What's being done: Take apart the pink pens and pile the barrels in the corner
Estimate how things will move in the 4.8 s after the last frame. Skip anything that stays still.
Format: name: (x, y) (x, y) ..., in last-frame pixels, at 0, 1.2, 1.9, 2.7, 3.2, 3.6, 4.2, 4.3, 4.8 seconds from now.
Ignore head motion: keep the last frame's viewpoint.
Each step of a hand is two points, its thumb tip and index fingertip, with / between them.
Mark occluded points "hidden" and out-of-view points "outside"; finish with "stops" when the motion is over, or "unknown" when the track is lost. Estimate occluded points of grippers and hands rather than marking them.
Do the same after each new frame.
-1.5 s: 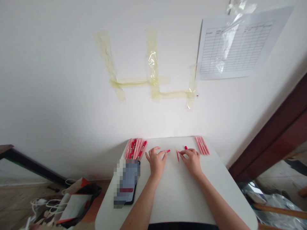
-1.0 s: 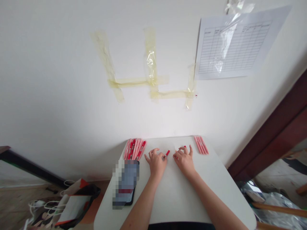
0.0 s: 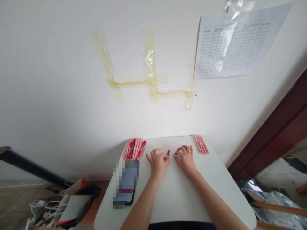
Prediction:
left hand: (167, 158)/(166, 160) (168, 158)/(168, 159) (168, 157)/(168, 159) (168, 158)/(168, 159) (168, 158)/(168, 157) (168, 158)/(168, 154) (172, 159)/(171, 154) (173, 159)/(172, 153) (174, 159)/(175, 156)
right hand: (175, 155)/(175, 155) (175, 156)/(173, 153) (175, 155)/(173, 153) (184, 151)/(183, 150) (182, 153)/(182, 152) (183, 153)/(182, 154) (184, 153)/(184, 154) (183, 153)/(184, 154) (186, 149)/(185, 149)

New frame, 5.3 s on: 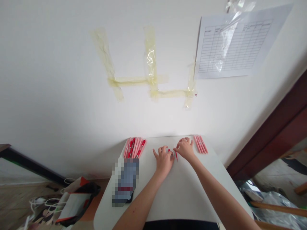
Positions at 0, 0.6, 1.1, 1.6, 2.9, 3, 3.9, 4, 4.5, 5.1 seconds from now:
thin red ink refill: (177, 155) (178, 155) (178, 154) (179, 154) (181, 149) (181, 149) (180, 150) stops
right hand: (175, 148)/(177, 149) (175, 148)/(178, 147) (176, 147)/(179, 147) (178, 148)/(179, 145) (185, 144)/(185, 145) (185, 144)/(185, 145) (186, 144)/(185, 145) (186, 144)/(185, 145) (185, 145)/(185, 147) (183, 145)/(183, 146)

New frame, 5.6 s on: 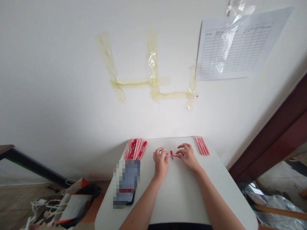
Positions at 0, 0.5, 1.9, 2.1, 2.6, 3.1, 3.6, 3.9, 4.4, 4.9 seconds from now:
thin red ink refill: (175, 156) (176, 156) (181, 147) (182, 147) (180, 150) (180, 151) (177, 152) (177, 152) (177, 152) (176, 154)
right hand: (178, 154)/(176, 155) (178, 156)/(176, 158) (183, 148)/(182, 149) (185, 148)/(184, 148) (184, 150)/(183, 151) (183, 151)/(182, 151) (179, 152)/(178, 152) (179, 152)/(178, 150) (179, 152)/(178, 152) (179, 152)/(177, 153)

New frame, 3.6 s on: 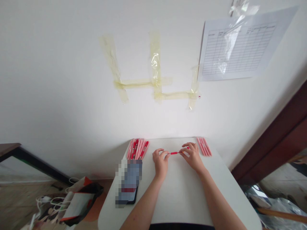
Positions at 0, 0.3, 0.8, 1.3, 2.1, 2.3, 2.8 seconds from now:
thin red ink refill: (179, 152) (179, 152) (179, 152) (178, 154) (174, 149) (169, 149) (168, 150)
right hand: (181, 152)/(180, 152) (180, 152)/(180, 150) (181, 152)/(180, 152) (181, 152)/(179, 153) (184, 150)/(185, 143) (186, 150)/(187, 149) (184, 153)/(186, 154)

